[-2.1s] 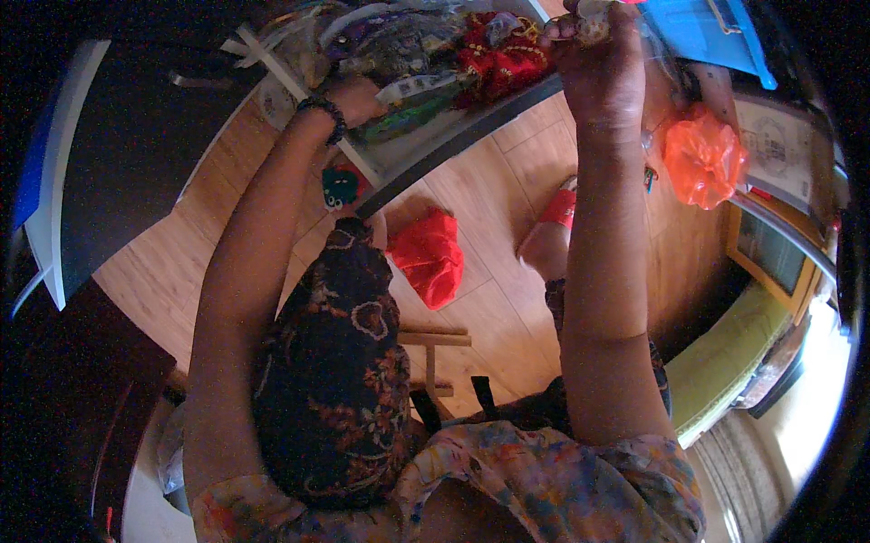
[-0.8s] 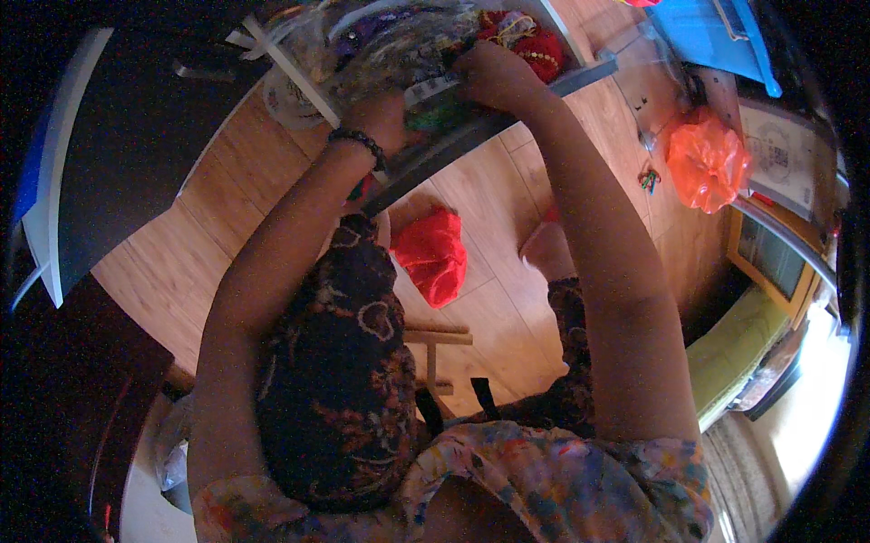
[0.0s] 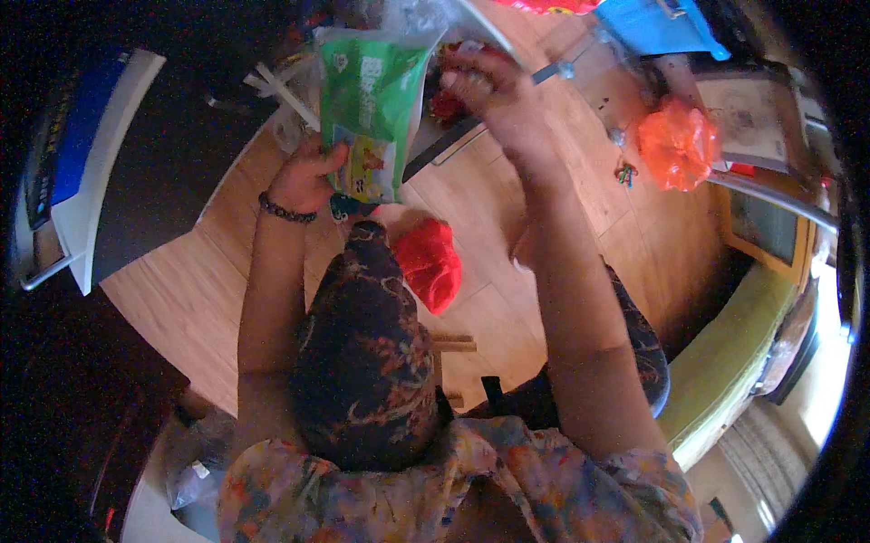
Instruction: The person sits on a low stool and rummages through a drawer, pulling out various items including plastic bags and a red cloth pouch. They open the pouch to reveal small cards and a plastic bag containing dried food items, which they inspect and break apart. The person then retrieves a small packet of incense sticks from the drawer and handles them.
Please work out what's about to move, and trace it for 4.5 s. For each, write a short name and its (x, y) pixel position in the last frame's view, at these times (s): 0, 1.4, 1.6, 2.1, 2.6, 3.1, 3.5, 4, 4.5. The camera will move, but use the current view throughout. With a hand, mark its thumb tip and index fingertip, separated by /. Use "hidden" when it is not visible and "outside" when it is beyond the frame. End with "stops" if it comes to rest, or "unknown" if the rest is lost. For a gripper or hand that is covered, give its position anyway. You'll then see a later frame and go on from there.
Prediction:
green and white plastic zip pouch: (370, 115) outside outside outside outside stops
seashell whistle on a yellow cord: (473, 79) (572, 482) (568, 478) (644, 530) (608, 497) (612, 478) (613, 471) (587, 471) (570, 477)
left hand: (337, 147)/(362, 126) (474, 529)/(485, 523) (473, 516)/(483, 512) (512, 480)/(538, 477) (606, 509)/(601, 495) (523, 537)/(525, 510) (448, 498)/(453, 469) (511, 499)/(518, 483) (553, 484)/(555, 472)
right hand: (446, 79)/(447, 60) (578, 491)/(587, 455) (568, 481)/(566, 461) (671, 530)/(665, 524) (631, 487)/(623, 480) (630, 457)/(630, 448) (626, 455)/(631, 444) (596, 436)/(597, 422) (560, 482)/(557, 471)

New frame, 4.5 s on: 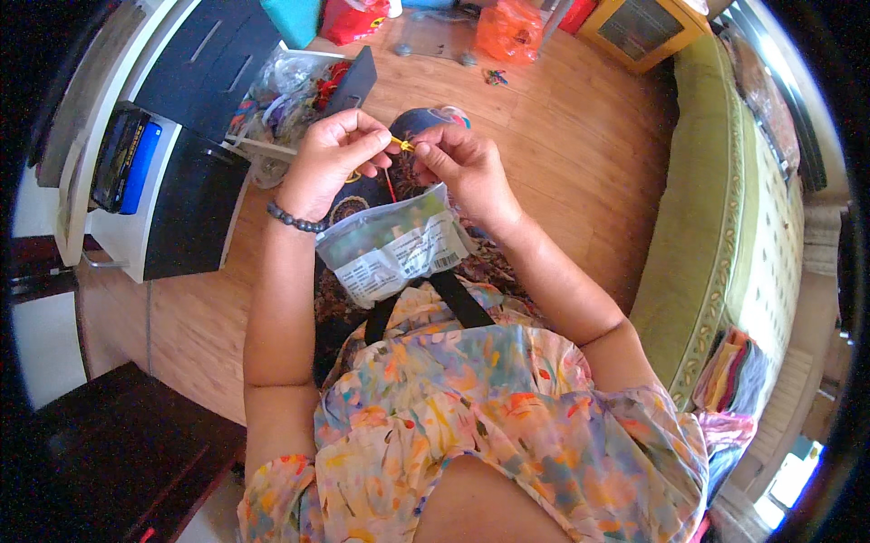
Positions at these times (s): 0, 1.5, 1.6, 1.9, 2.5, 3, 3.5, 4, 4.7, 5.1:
seashell whistle on a yellow cord: (432, 152) (444, 167) (448, 167) (428, 162) (458, 167) (474, 142) (454, 185) (459, 213) (450, 199) (462, 224)
left hand: (382, 135)/(383, 133) (398, 160)/(401, 161) (397, 159)/(400, 160) (390, 154)/(392, 148) (367, 150)/(374, 142) (345, 139)/(356, 135) (404, 91)/(433, 91) (420, 170)/(431, 159) (381, 146)/(392, 141) (374, 140)/(365, 131)
right hand: (416, 151)/(411, 151) (419, 157)/(422, 149) (423, 153)/(426, 145) (413, 155)/(415, 143) (481, 119)/(474, 114) (561, 92)/(549, 75) outside (451, 45)/(451, 23) (432, 130)/(426, 139) (442, 129)/(437, 134)

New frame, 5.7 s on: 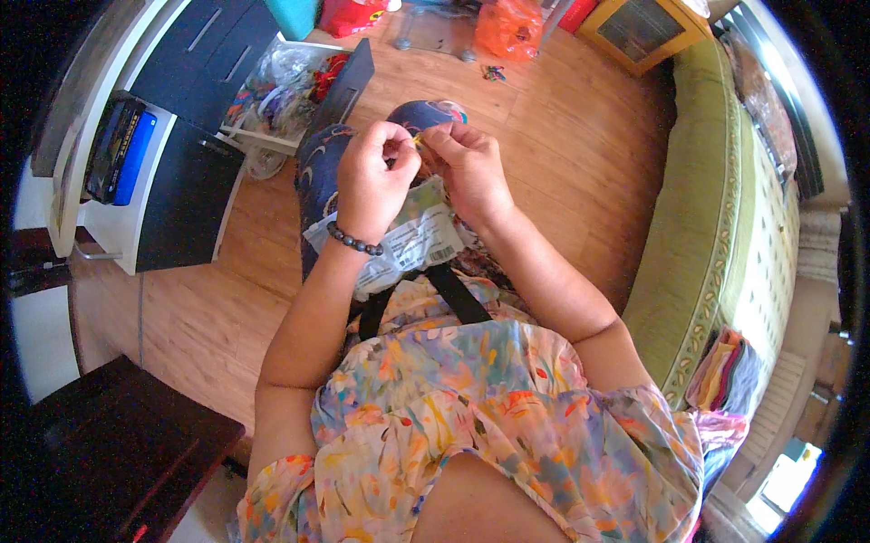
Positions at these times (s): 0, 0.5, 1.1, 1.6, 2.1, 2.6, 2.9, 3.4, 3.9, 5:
seashell whistle on a yellow cord: (449, 204) (458, 218) (436, 185) (449, 191) (467, 196) (458, 185) (466, 169) (466, 165) (439, 171) (433, 165)
left hand: (410, 143)/(405, 138) (392, 141)/(389, 136) (375, 141)/(378, 127) (324, 130)/(334, 82) (190, 158)/(198, 123) (190, 172)/(194, 149) (183, 175)/(186, 155) (206, 175)/(217, 161) (416, 178)/(416, 161) (394, 146)/(391, 139)
right hand: (432, 126)/(426, 142) (407, 149)/(408, 140) (408, 144)/(409, 145) (431, 141)/(432, 131) (452, 132)/(445, 125) (453, 206)/(446, 169) (468, 174)/(460, 156) (481, 160)/(459, 149) (442, 184)/(431, 152) (423, 193)/(429, 142)

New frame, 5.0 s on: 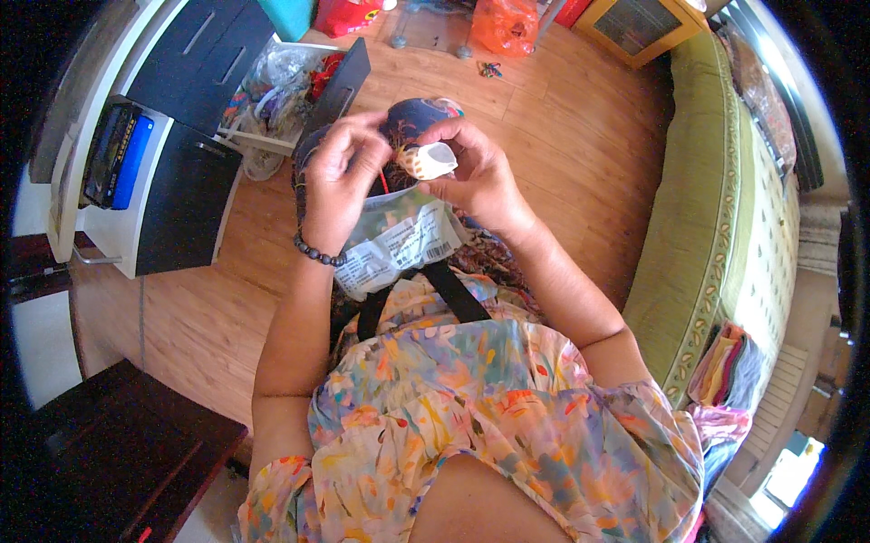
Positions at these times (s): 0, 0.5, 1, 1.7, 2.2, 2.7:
seashell whistle on a yellow cord: (428, 162) (423, 159) (434, 152) (421, 172) (426, 172) (420, 191)
left hand: (389, 144)/(386, 136) (418, 177)/(410, 144) (387, 150)/(387, 138) (404, 164)/(399, 162) (399, 170)/(394, 169) (397, 165)/(390, 162)
right hand: (418, 190)/(424, 139) (428, 177)/(429, 141) (443, 144)/(433, 135) (423, 186)/(416, 157) (428, 180)/(428, 153) (430, 185)/(420, 163)

